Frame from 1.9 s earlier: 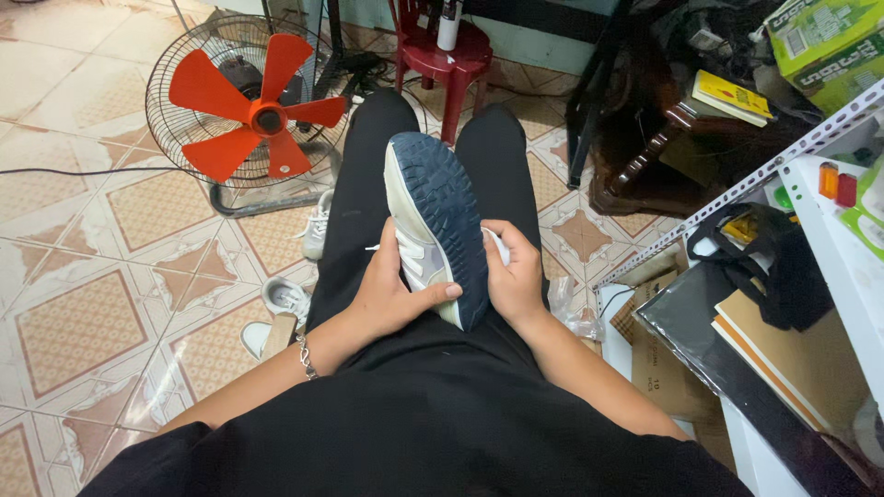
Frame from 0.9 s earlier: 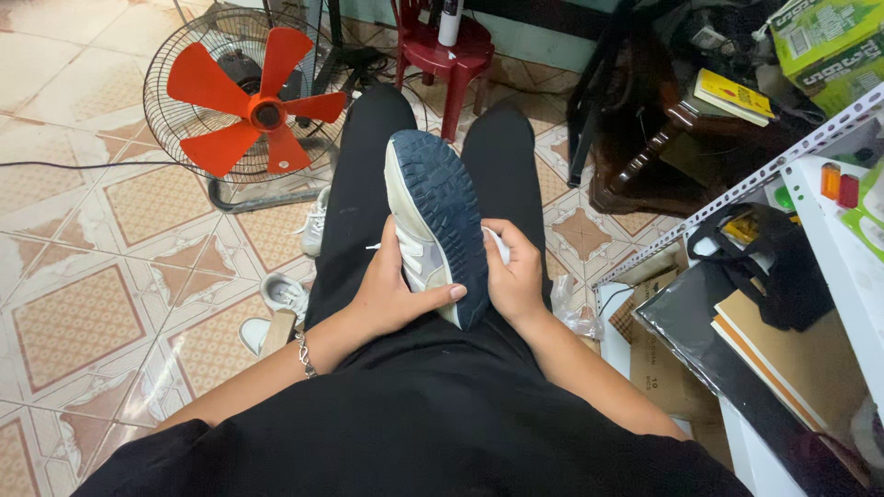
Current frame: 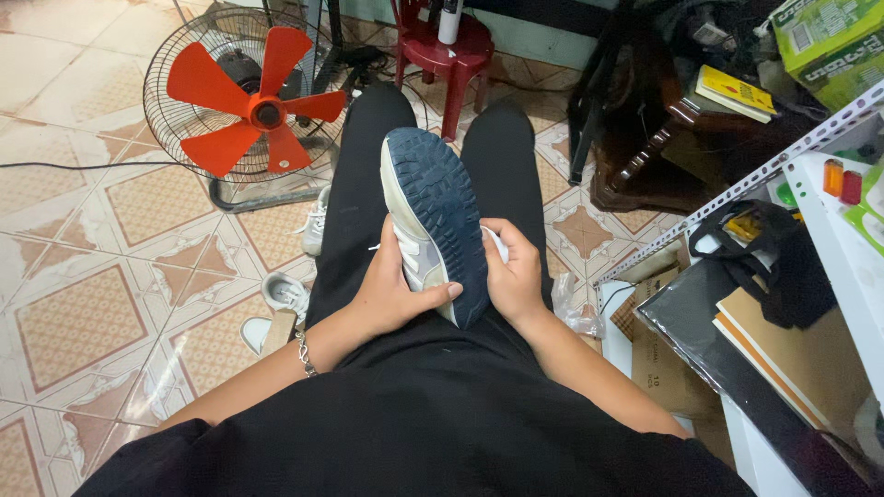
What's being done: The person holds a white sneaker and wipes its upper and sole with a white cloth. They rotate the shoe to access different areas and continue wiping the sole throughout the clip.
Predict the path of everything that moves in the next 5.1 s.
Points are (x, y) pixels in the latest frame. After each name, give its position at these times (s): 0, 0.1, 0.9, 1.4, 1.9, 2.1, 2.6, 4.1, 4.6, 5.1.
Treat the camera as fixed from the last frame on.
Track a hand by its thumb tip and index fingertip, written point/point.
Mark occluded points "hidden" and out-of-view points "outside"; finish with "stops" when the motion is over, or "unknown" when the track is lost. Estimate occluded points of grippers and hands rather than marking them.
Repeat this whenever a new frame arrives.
white sneaker with navy sole: (434, 224) (435, 223) (435, 223) (437, 221) (428, 221) (417, 246) (420, 240) (409, 243) stops
small white cloth: (497, 243) (498, 242) (478, 254) (474, 248) (483, 252) (474, 270) (468, 265) (467, 246) (472, 239) (470, 249)
left hand: (457, 291)/(415, 207) (459, 291)/(415, 205) (466, 297)/(414, 202) (463, 296)/(420, 206) (455, 300)/(394, 207) (453, 297)/(431, 232) (439, 288)/(432, 263) (440, 281)/(429, 257) stops
right hand: (486, 232)/(475, 226) (487, 231)/(476, 224) (466, 257)/(470, 231) (468, 257)/(464, 234) (475, 257)/(475, 231) (464, 275)/(467, 253) (461, 275)/(448, 257) (469, 266)/(459, 244) (471, 261)/(465, 236) (466, 267)/(454, 248)

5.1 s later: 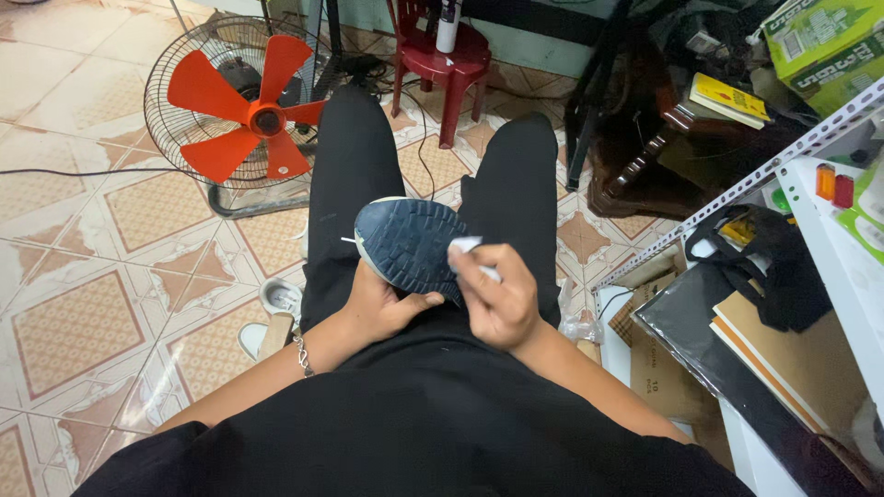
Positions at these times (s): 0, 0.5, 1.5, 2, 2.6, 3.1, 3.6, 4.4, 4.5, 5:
white sneaker with navy sole: (410, 247) (411, 246) (417, 251) (417, 245) (416, 238) (420, 249) (437, 263) (419, 267) stops
small white cloth: (468, 253) (461, 260) (476, 245) (485, 255) (489, 274) (458, 279) (472, 263) (442, 270) (452, 250) (436, 269)
left hand: (442, 286)/(428, 267) (441, 288)/(429, 276) (446, 290)/(433, 279) (445, 285)/(432, 272) (439, 283)/(424, 269) (452, 292)/(439, 277) (459, 285)/(426, 232) (450, 299)/(434, 228) stops
right hand: (464, 271)/(452, 252) (455, 279)/(446, 256) (476, 264)/(472, 232) (470, 261)/(486, 252) (459, 265)/(482, 270) (453, 293)/(449, 276) (471, 279)/(468, 255) (446, 286)/(437, 273) (458, 265)/(446, 244) (441, 287)/(431, 271)

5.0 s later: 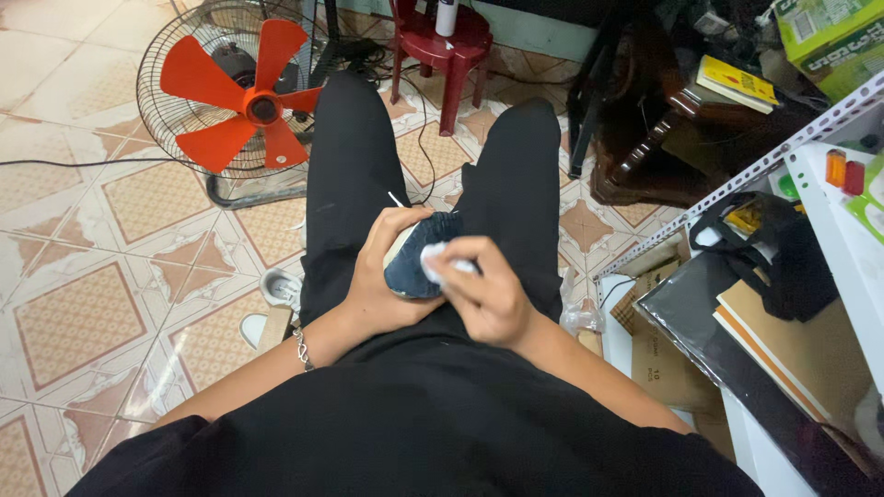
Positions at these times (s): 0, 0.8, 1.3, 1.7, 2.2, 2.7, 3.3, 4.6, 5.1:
small white cloth: (435, 261) (442, 257) (444, 255) (443, 257) (450, 243) (449, 240) (440, 260) (445, 245) (449, 243)
right hand: (440, 279)/(429, 263) (444, 276)/(431, 256) (447, 272)/(435, 250) (445, 276)/(432, 256) (457, 258)/(442, 238) (457, 256)/(441, 234) (444, 277)/(429, 264) (454, 261)/(436, 250) (455, 257)/(439, 238)

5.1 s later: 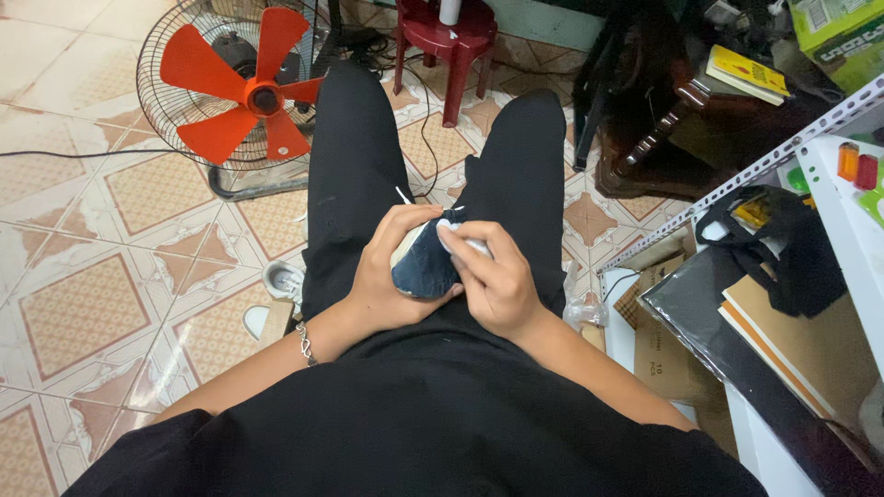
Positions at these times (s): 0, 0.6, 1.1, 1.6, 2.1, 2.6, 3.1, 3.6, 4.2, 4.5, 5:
small white cloth: (450, 236) (439, 247) (447, 236) (450, 234) (440, 248) (432, 265) (437, 259) (442, 240) stops
left hand: (463, 286)/(441, 216) (464, 285)/(439, 217) (464, 287)/(439, 218) (462, 292)/(432, 224) (462, 292)/(426, 225) (460, 294)/(424, 226) (459, 302)/(419, 231) (454, 294)/(414, 225) (452, 294)/(411, 225) (451, 290)/(407, 223) (448, 285)/(403, 218)
right hand: (457, 250)/(440, 232) (450, 263)/(432, 251) (458, 250)/(436, 235) (458, 251)/(442, 235) (448, 268)/(431, 260) (445, 282)/(424, 279) (448, 275)/(429, 272) (453, 259)/(433, 252) (457, 254)/(435, 251) (456, 249)/(436, 247) (450, 251)/(436, 250)

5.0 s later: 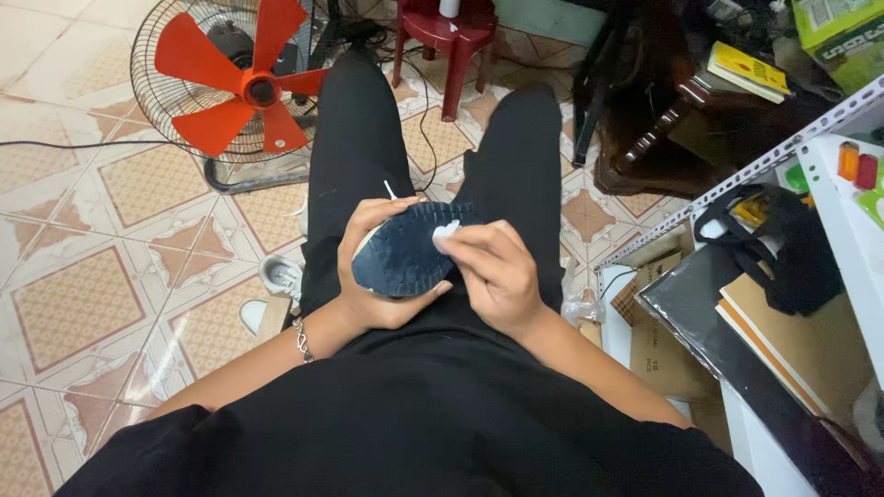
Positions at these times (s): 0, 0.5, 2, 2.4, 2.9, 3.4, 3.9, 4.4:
small white cloth: (445, 233) (460, 245) (456, 260) (453, 265) (461, 253) (465, 249) (459, 257) (458, 266)
right hand: (451, 246)/(437, 245) (454, 246)/(451, 230) (442, 259)/(450, 251) (440, 265)/(446, 255) (450, 249)/(453, 239) (452, 245)/(459, 233) (446, 254)/(451, 245) (443, 267)/(451, 253)

